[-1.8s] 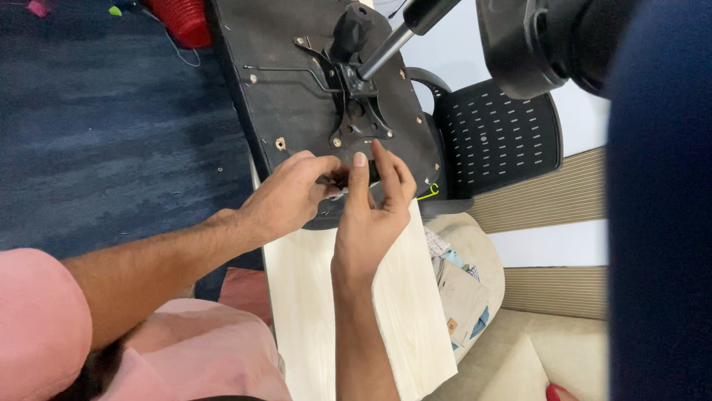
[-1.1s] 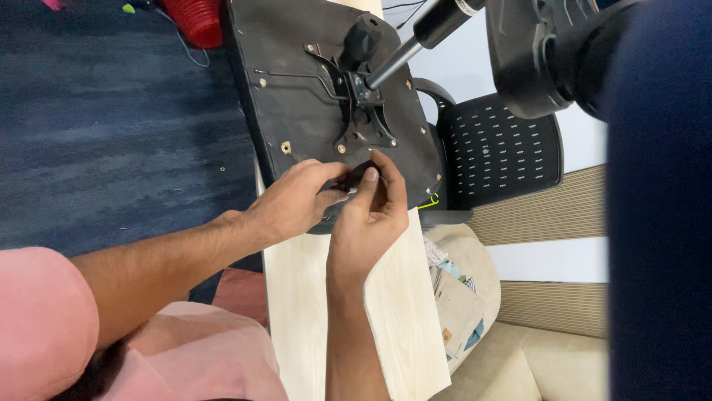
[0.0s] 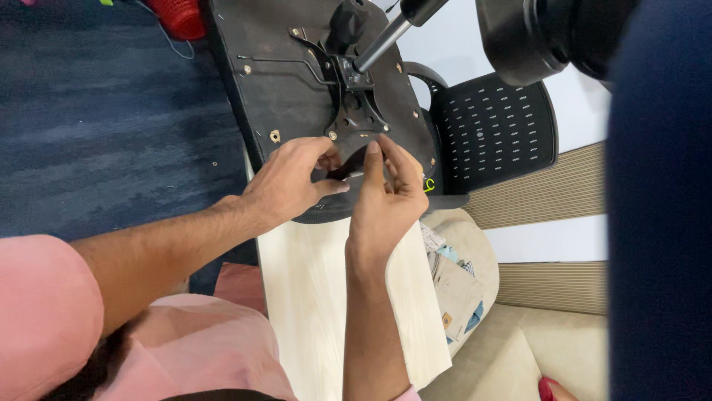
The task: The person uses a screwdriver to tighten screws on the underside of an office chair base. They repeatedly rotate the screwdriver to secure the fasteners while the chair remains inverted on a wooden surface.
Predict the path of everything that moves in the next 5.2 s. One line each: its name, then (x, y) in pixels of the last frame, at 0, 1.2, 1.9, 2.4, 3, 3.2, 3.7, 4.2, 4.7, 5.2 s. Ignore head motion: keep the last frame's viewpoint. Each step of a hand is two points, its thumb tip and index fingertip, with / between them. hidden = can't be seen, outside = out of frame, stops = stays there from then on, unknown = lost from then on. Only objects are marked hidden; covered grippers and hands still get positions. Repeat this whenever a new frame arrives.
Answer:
left hand: (341, 186)/(332, 165) (343, 191)/(336, 166) (346, 182)/(350, 163) (346, 192)/(340, 170) (350, 195)/(331, 168) (349, 176)/(353, 161) (349, 186)/(347, 164) (348, 185)/(343, 163) stops
right hand: (374, 145)/(379, 132) (363, 152)/(372, 136) (377, 146)/(379, 129) (364, 148)/(372, 138) (348, 153)/(364, 139) (352, 155)/(364, 124) (350, 156)/(359, 132) (345, 154)/(360, 148) (350, 159)/(364, 135) (355, 151)/(363, 129)

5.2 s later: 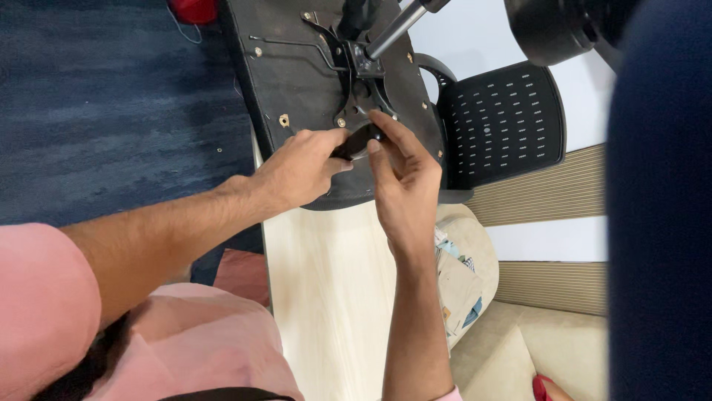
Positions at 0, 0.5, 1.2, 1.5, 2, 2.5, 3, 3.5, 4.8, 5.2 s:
black-handled screwdriver: (357, 141) (357, 140) (350, 156) (351, 152) (361, 163) (354, 160) (356, 162) (355, 148) (362, 167) (355, 160)
left hand: (350, 164)/(347, 151) (355, 166)/(359, 141) (354, 175)/(350, 157) (349, 171)/(350, 159) (358, 179)/(353, 158) (357, 180)/(344, 156) (362, 186)/(357, 158) (343, 172)/(346, 160) (366, 186)/(368, 165) (356, 179)/(362, 162)
right hand: (366, 139)/(374, 117) (370, 140)/(380, 117) (356, 137)/(375, 147) (357, 143)/(365, 115) (365, 130)/(387, 153) (365, 135)/(389, 150) (365, 138)/(381, 143) (365, 145)/(373, 123) (372, 136)/(392, 156) (367, 146)/(382, 137)

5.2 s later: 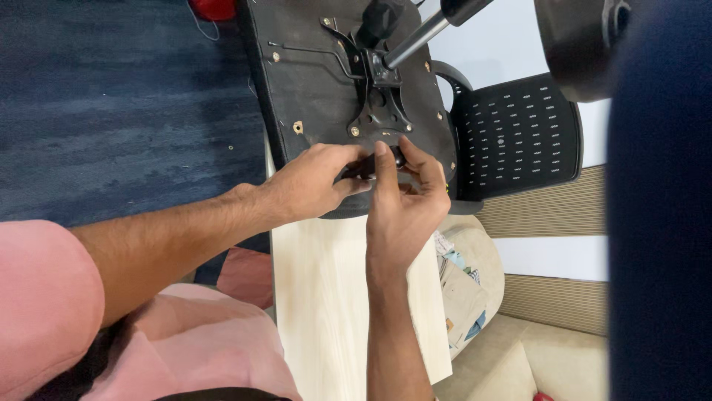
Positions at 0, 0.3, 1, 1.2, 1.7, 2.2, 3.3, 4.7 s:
left hand: (368, 183)/(375, 166) (369, 183)/(367, 158) (361, 187)/(372, 156) (365, 183)/(374, 162) (363, 186)/(368, 160) (361, 194)/(359, 165) (369, 187)/(370, 162) (362, 183)/(350, 157)
right hand: (382, 152)/(397, 143) (387, 152)/(390, 127) (383, 156)/(393, 139) (396, 152)/(403, 131) (390, 152)/(395, 136) (388, 155)/(396, 144) (394, 148)/(397, 134) (375, 148)/(382, 129)

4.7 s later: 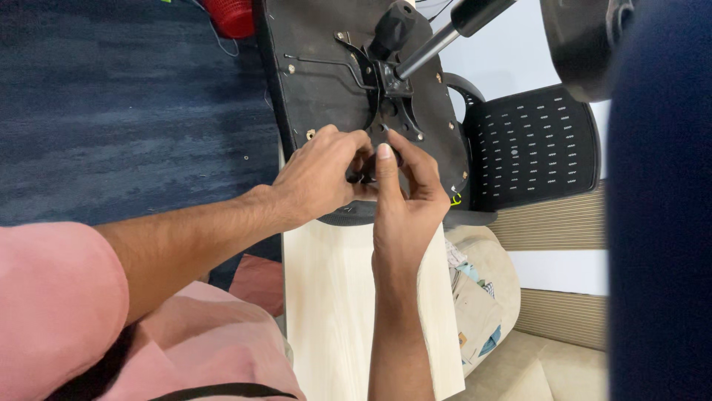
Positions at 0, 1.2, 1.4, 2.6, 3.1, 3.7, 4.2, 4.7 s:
black-handled screwdriver: (369, 167) (379, 176) (376, 175) (386, 181) (377, 171) stops
left hand: (370, 191)/(358, 166) (380, 196)/(383, 174) (380, 191)/(380, 172) (387, 199)/(377, 171) (385, 205)/(376, 175) (382, 198)/(379, 184) (379, 201)/(370, 185) (376, 203)/(373, 180)
right hand: (383, 156)/(390, 138) (389, 164)/(400, 142) (385, 156)/(400, 142) (390, 163)/(396, 160) (386, 163)/(409, 164) (386, 176)/(387, 153) (381, 172)/(391, 155) (383, 160)/(401, 158)

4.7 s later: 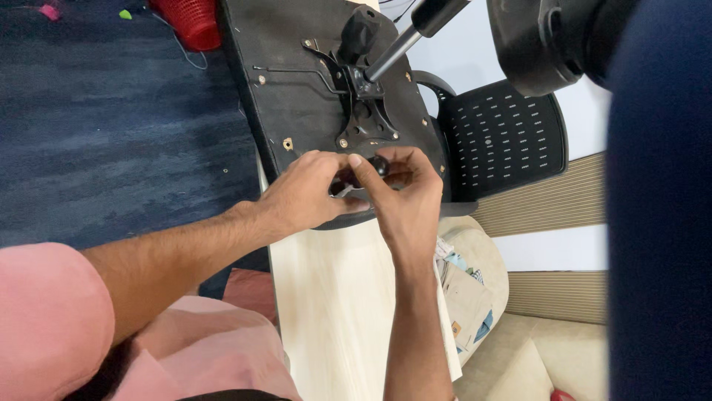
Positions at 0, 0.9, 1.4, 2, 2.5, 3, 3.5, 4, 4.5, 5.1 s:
black-handled screwdriver: (354, 175) (362, 185) (358, 182) (358, 172) (351, 178) (354, 171) (363, 170) (371, 172) (363, 173) (358, 171)
left hand: (356, 204)/(352, 182) (361, 206)/(362, 184) (359, 199)/(364, 178) (350, 194)/(344, 174) (357, 196)/(356, 171) (356, 201)/(349, 169) (360, 192)/(363, 166) (358, 189)/(365, 169) (354, 201)/(349, 176) (362, 200)/(363, 169)
right hand: (357, 162)/(376, 158) (369, 159)/(396, 187) (366, 157)/(384, 175) (368, 157)/(375, 141) (357, 159)/(364, 141) (364, 164)/(378, 139) (379, 163)/(388, 141) (388, 161)/(388, 143) (373, 160)/(384, 146) (370, 160)/(385, 137)

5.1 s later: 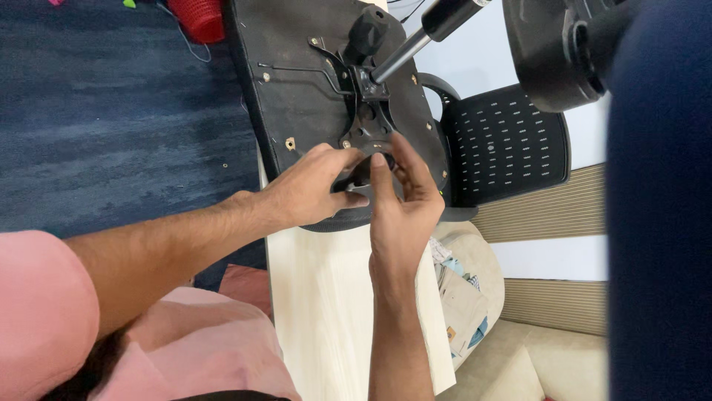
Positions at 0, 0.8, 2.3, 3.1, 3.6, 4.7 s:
left hand: (366, 201)/(368, 170) (357, 202)/(352, 174) (362, 193)/(365, 170) (363, 193)/(368, 165) (352, 201)/(343, 176) (366, 190)/(372, 163)
right hand: (376, 161)/(392, 139) (371, 166)/(379, 150) (383, 159)/(389, 138) (392, 160)/(396, 135) (372, 165)/(384, 145) (390, 157)/(392, 138)

